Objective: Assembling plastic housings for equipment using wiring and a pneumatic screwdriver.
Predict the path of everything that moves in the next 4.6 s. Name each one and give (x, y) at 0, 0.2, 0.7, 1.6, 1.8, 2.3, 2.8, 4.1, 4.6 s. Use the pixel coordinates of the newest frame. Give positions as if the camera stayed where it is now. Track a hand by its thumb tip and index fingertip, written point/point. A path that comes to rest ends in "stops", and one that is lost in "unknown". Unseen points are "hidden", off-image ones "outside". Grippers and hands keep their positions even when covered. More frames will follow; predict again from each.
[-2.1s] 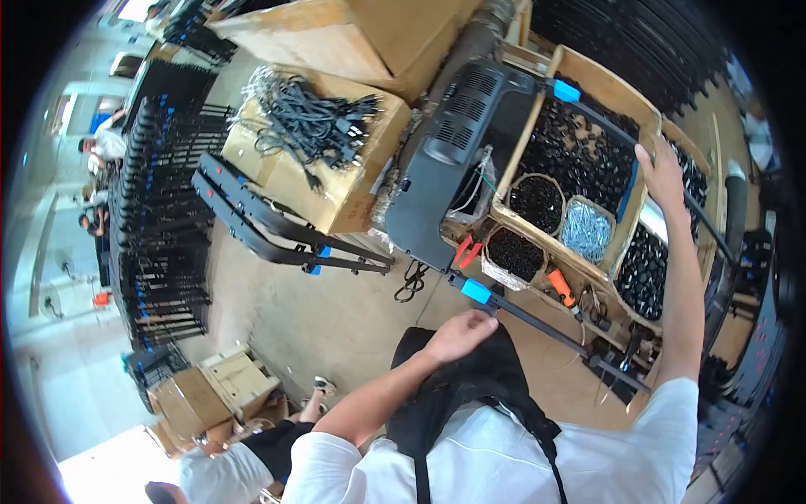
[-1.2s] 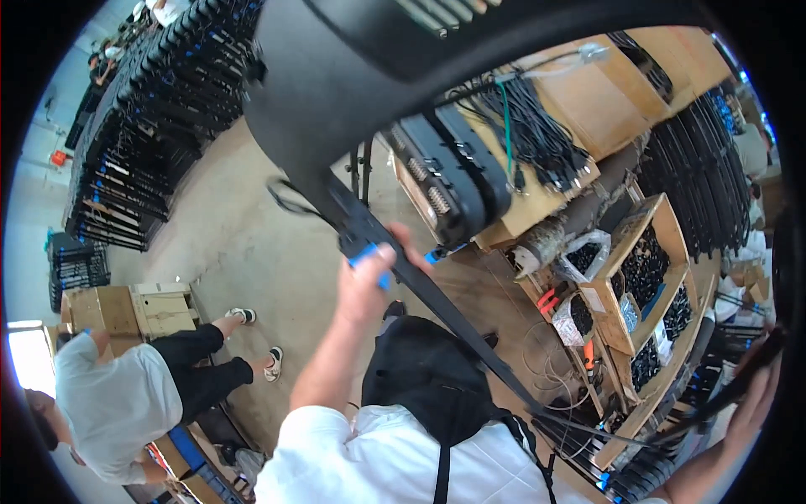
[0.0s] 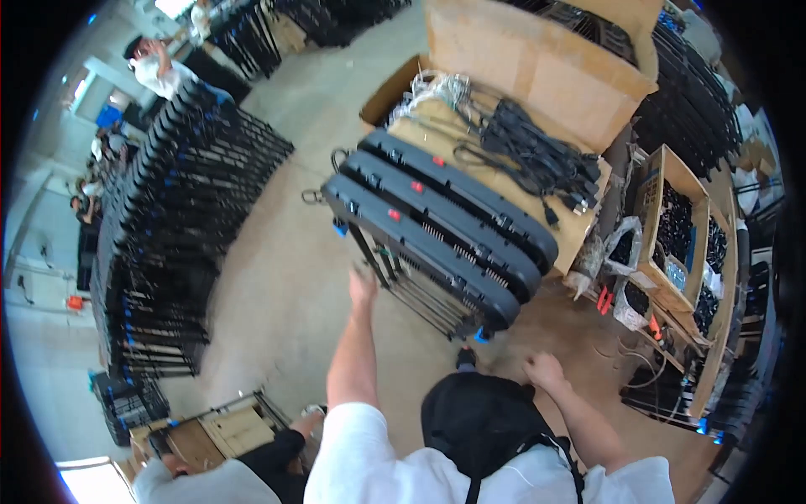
black tube frame with blue clips: hidden hidden (717, 435) (679, 479) (670, 477) (714, 350) (684, 287) (676, 302) (676, 302)
black pneumatic drill with air hose: hidden hidden hidden (683, 373) (683, 373) (683, 373) (683, 373) (689, 426) (740, 418)
left hand: (378, 273)/(362, 268) (422, 362)/(420, 358) (524, 348)/(516, 346) (681, 489)/(676, 490) (677, 493)/(673, 490) (691, 313)/(684, 313) (575, 241)/(569, 249) (727, 363)/(724, 363) (741, 416)/(738, 417)
right hand: (525, 366)/(529, 362) (570, 403)/(568, 408) (702, 443)/(695, 447) (635, 483)/(634, 471) (624, 464)/(623, 451) (678, 490)/(676, 487) (722, 394)/(720, 396) (679, 432)/(675, 433) (729, 419)/(725, 424)

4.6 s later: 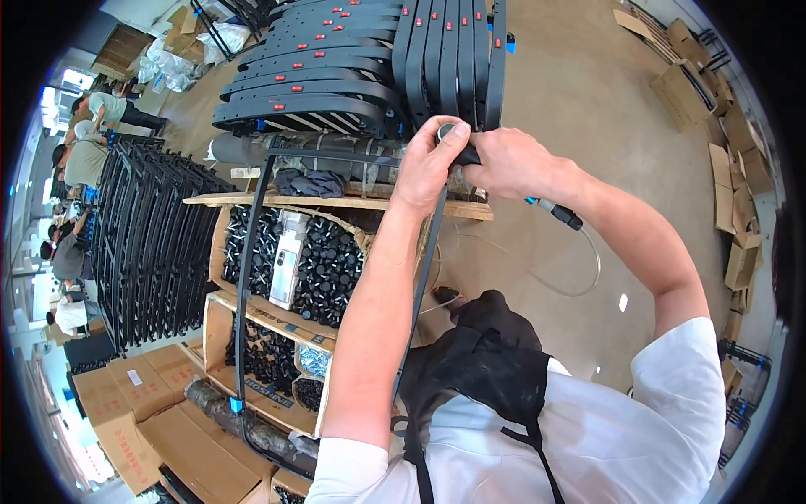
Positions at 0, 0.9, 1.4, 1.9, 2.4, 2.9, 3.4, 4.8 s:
black pneumatic drill with air hose: (469, 151) (465, 159) (461, 143) (230, 133) (230, 132) (235, 137) (236, 135) (200, 312)
left hand: (464, 129)/(470, 126) (462, 139)/(466, 135) (459, 113)/(462, 116) (220, 118)/(230, 115) (221, 119)/(231, 117) (224, 125)/(234, 122) (225, 120)/(236, 118) (188, 299)/(196, 292)
right hand: (475, 172)/(490, 164) (468, 184)/(489, 187) (470, 166)/(478, 162) (242, 142)/(255, 137) (244, 139)/(257, 136) (251, 146)/(267, 142) (256, 144)/(262, 142) (217, 311)/(228, 297)

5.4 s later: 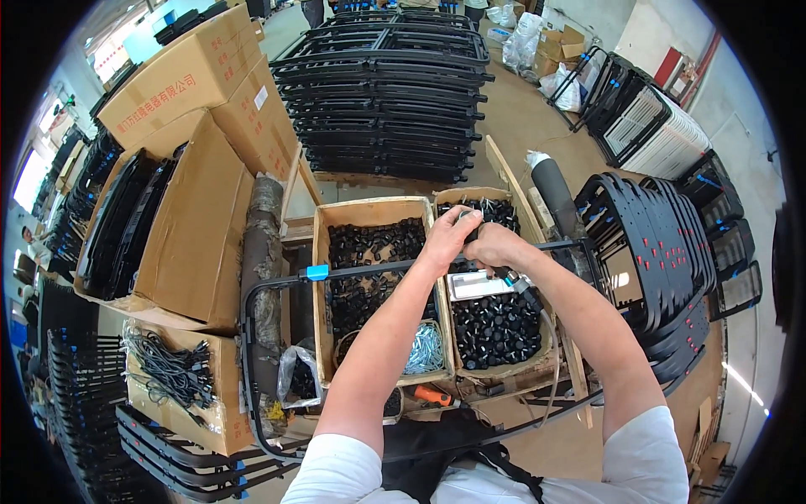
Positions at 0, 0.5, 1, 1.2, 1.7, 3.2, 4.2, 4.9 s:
black pneumatic drill with air hose: (475, 237) (471, 234) (526, 395) (519, 452) (517, 455) (517, 457) (331, 344) (333, 336)
left hand: (476, 213)/(479, 217) (475, 203)/(480, 209) (536, 389)/(539, 379) (526, 449)/(532, 439) (524, 453)/(529, 443) (526, 461)/(533, 452) (322, 323)/(323, 334) (327, 317)/(318, 325)
right hand: (468, 255)/(480, 262) (471, 250)/(475, 251) (522, 409)/(538, 404) (512, 465)/(529, 464) (513, 472)/(525, 468) (507, 475)/(516, 464) (342, 363)/(334, 330) (340, 358)/(338, 321)

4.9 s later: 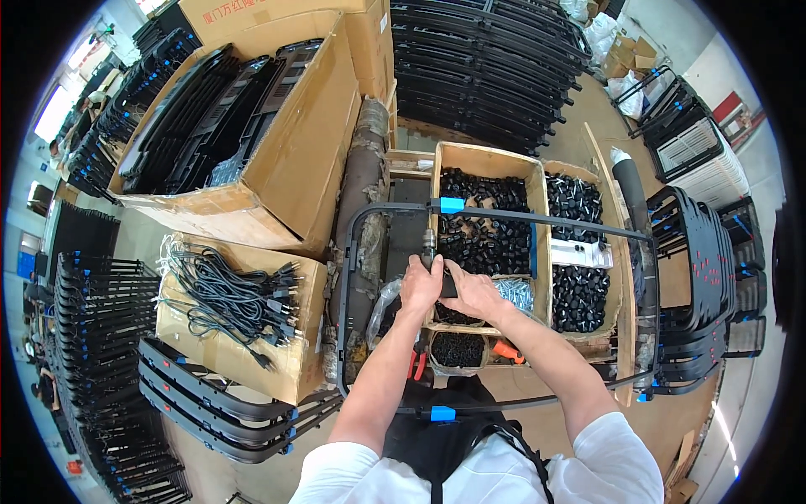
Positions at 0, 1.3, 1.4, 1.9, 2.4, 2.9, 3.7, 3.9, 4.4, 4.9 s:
black pneumatic drill with air hose: (440, 277) (434, 281) (434, 282) (449, 283) (452, 280) (453, 274) (453, 274) (455, 277) (464, 350) (430, 453)
left hand: (439, 256)/(418, 263) (442, 261)/(417, 265) (441, 262)/(417, 268) (455, 265)/(432, 271) (457, 263)/(433, 269) (459, 258)/(435, 263) (461, 257)/(438, 262) (462, 260)/(438, 264) (469, 333)/(455, 333) (429, 441)/(424, 442)
right hand: (444, 301)/(450, 261) (443, 306)/(444, 277) (442, 308)/(444, 279) (459, 308)/(465, 280) (462, 306)/(468, 276) (461, 301)/(467, 260) (462, 301)/(461, 270) (463, 302)/(462, 273) (477, 384)/(477, 353) (440, 473)/(441, 449)

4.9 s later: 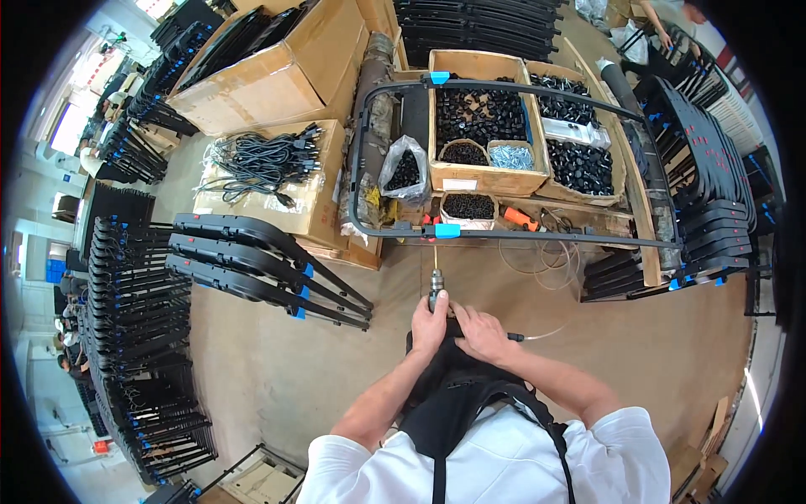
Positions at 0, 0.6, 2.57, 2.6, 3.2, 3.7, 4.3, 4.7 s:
black pneumatic drill with air hose: (445, 312) (434, 302) (452, 302) (453, 303) (453, 295) (452, 297) (448, 315) (570, 270)
left hand: (442, 292)/(440, 304) (435, 278)/(429, 289) (452, 278)/(448, 291) (452, 278)/(448, 291) (453, 271)/(445, 282) (454, 272)/(446, 282) (450, 295)/(449, 307) (550, 224)/(549, 222)
right hand: (457, 340)/(455, 302) (446, 329)/(449, 293) (463, 329)/(467, 295) (463, 329)/(468, 294) (462, 322)/(472, 278) (464, 323)/(461, 291) (465, 339)/(462, 313) (557, 295)/(572, 276)

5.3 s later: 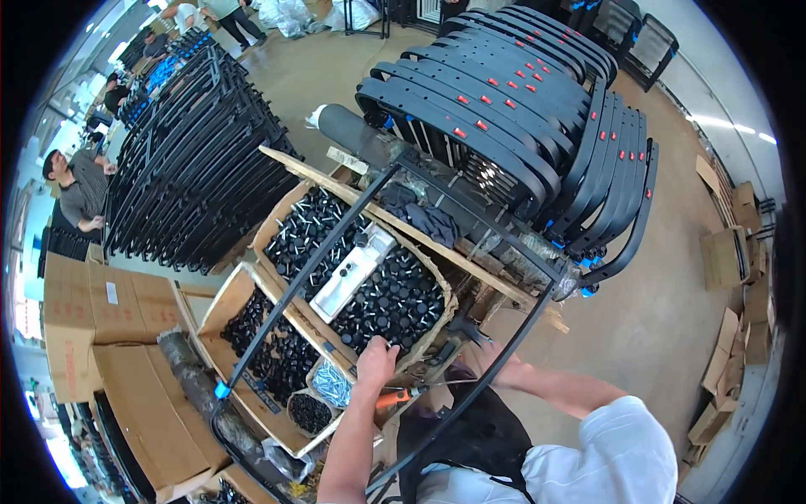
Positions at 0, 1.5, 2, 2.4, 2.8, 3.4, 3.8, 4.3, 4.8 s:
black round-head threaded foot: (392, 346) (391, 163) (377, 159) (384, 162) (386, 158) (391, 160) (394, 160) (390, 157) (404, 157)
black round-head threaded foot: hidden (512, 309) (559, 294) (556, 290) (559, 282) (560, 285) (563, 287) stops
left hand: (393, 352)/(379, 348) (387, 165)/(390, 152) (381, 159)/(385, 148) (383, 157)/(388, 149) (387, 157)/(388, 148) (390, 160)/(389, 150) (396, 162)/(393, 151) (381, 155)/(387, 144) (352, 162)/(330, 150)
right hand: (480, 371)/(477, 360) (511, 320)/(503, 305) (562, 305)/(561, 290) (561, 298)/(559, 284) (555, 285)/(562, 273) (551, 289)/(576, 278) (573, 302)/(578, 293) (576, 304)/(580, 298) (555, 285)/(574, 298)

